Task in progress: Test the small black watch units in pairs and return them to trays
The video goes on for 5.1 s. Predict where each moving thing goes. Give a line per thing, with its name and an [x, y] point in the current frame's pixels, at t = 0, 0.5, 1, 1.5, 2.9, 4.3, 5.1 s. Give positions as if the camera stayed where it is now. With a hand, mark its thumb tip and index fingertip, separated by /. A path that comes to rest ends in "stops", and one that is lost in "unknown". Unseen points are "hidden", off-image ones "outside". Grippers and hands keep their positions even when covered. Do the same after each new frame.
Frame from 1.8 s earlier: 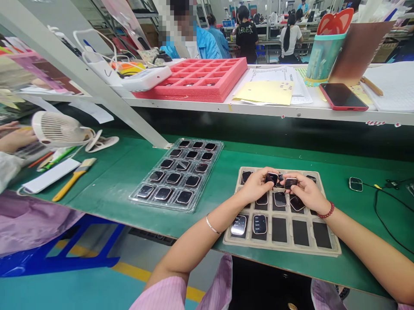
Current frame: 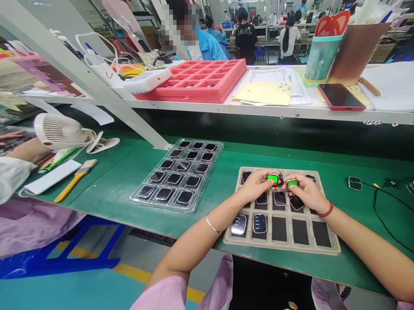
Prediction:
small black watch unit: [272, 180] [271, 178] [271, 179] [273, 179] [271, 178] [269, 168] [273, 178]
small black watch unit: [292, 184] [290, 182] [290, 184] [292, 185] [290, 183] [302, 169] [295, 179]
left hand: [276, 182]/[281, 175] [275, 185]/[279, 175] [274, 185]/[279, 174] [274, 186]/[281, 173] [272, 184]/[279, 170] [266, 162]/[280, 173] [277, 184]/[279, 172]
right hand: [288, 187]/[284, 182] [290, 189]/[282, 179] [289, 190]/[283, 180] [288, 191]/[284, 183] [289, 190]/[282, 178] [307, 165]/[290, 172] [289, 184]/[288, 174]

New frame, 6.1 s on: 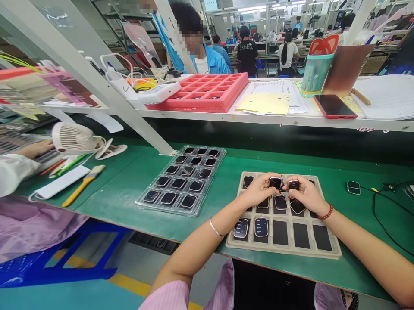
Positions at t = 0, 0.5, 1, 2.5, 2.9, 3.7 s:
small black watch unit: [275, 183] [275, 184] [274, 184] [269, 174] outside [276, 182]
left hand: [277, 191]/[282, 178] [276, 192]/[282, 179] [280, 189]/[282, 182] [267, 187]/[278, 173] unknown
right hand: [288, 191]/[286, 183] [291, 186]/[285, 182] [289, 189]/[284, 185] [288, 193]/[285, 184] [295, 182]/[286, 177] unknown

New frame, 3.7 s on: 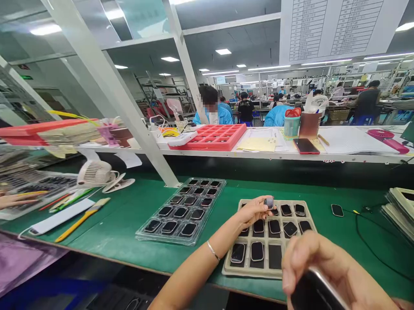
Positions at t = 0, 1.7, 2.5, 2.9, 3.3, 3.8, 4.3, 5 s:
small black watch unit: [268, 202] [259, 201] [265, 202] [268, 197] [279, 201] [280, 203] [278, 201] [267, 201]
small black watch unit: hidden [307, 206] [280, 202] [280, 197] [284, 200] [285, 203] [282, 201] [276, 203]
left hand: [270, 207]/[273, 198] [257, 222]/[269, 200] [270, 212]/[272, 204] [268, 203]/[270, 194] [275, 204]/[271, 195] [276, 206]/[272, 197] [275, 206]/[274, 199] [269, 203]/[270, 197]

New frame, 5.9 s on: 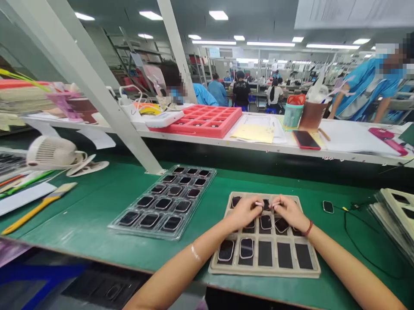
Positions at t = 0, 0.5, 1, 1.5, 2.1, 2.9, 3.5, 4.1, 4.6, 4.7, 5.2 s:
small black watch unit: [259, 204] [269, 249] [191, 192] stops
small black watch unit: [275, 204] [288, 253] [198, 181] stops
beige tray of watch units: [265, 230] [265, 230] [273, 241] [277, 238] [287, 230] [273, 222] [263, 216] [172, 194] stops
small black watch unit: hidden hidden hidden hidden hidden [242, 233] [242, 233] [242, 233] [242, 233] [242, 233] [250, 227]
left hand: [263, 209]/[265, 209] [266, 254]/[271, 239] [233, 234]/[236, 222] [233, 229]/[239, 216] [241, 252]/[243, 248] [231, 253]/[234, 243] [213, 240]/[223, 223] [142, 219]/[145, 214] [159, 225]/[159, 231] [201, 222]/[205, 220] [253, 231]/[249, 225]
right hand: [275, 207]/[274, 207] [288, 267]/[283, 244] [286, 291]/[278, 241] [302, 290]/[288, 248] [282, 280]/[267, 239] unknown

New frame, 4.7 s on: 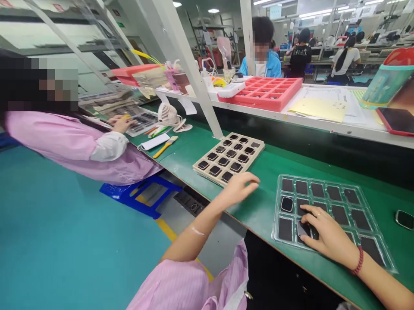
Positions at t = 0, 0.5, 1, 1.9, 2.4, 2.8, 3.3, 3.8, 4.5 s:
small black watch unit: [287, 204] [295, 203] [311, 193] [313, 194] [313, 191] [311, 194] stops
small black watch unit: [305, 230] [314, 233] [340, 205] [336, 196] [332, 195] [334, 198] [334, 197] [336, 199] [334, 201]
left hand: [255, 184]/[257, 183] [297, 208]/[294, 201] [317, 199]/[316, 194] [313, 192]/[319, 186] [314, 196]/[320, 185] [316, 193]/[318, 192] [309, 202]/[318, 191] [311, 202]/[319, 191] [312, 204]/[318, 182]
right hand: [305, 234]/[305, 227] [309, 238]/[313, 231] [324, 207]/[328, 204] [336, 201]/[325, 190] [331, 199]/[325, 188] [332, 200]/[324, 192] [327, 208]/[323, 193] stops

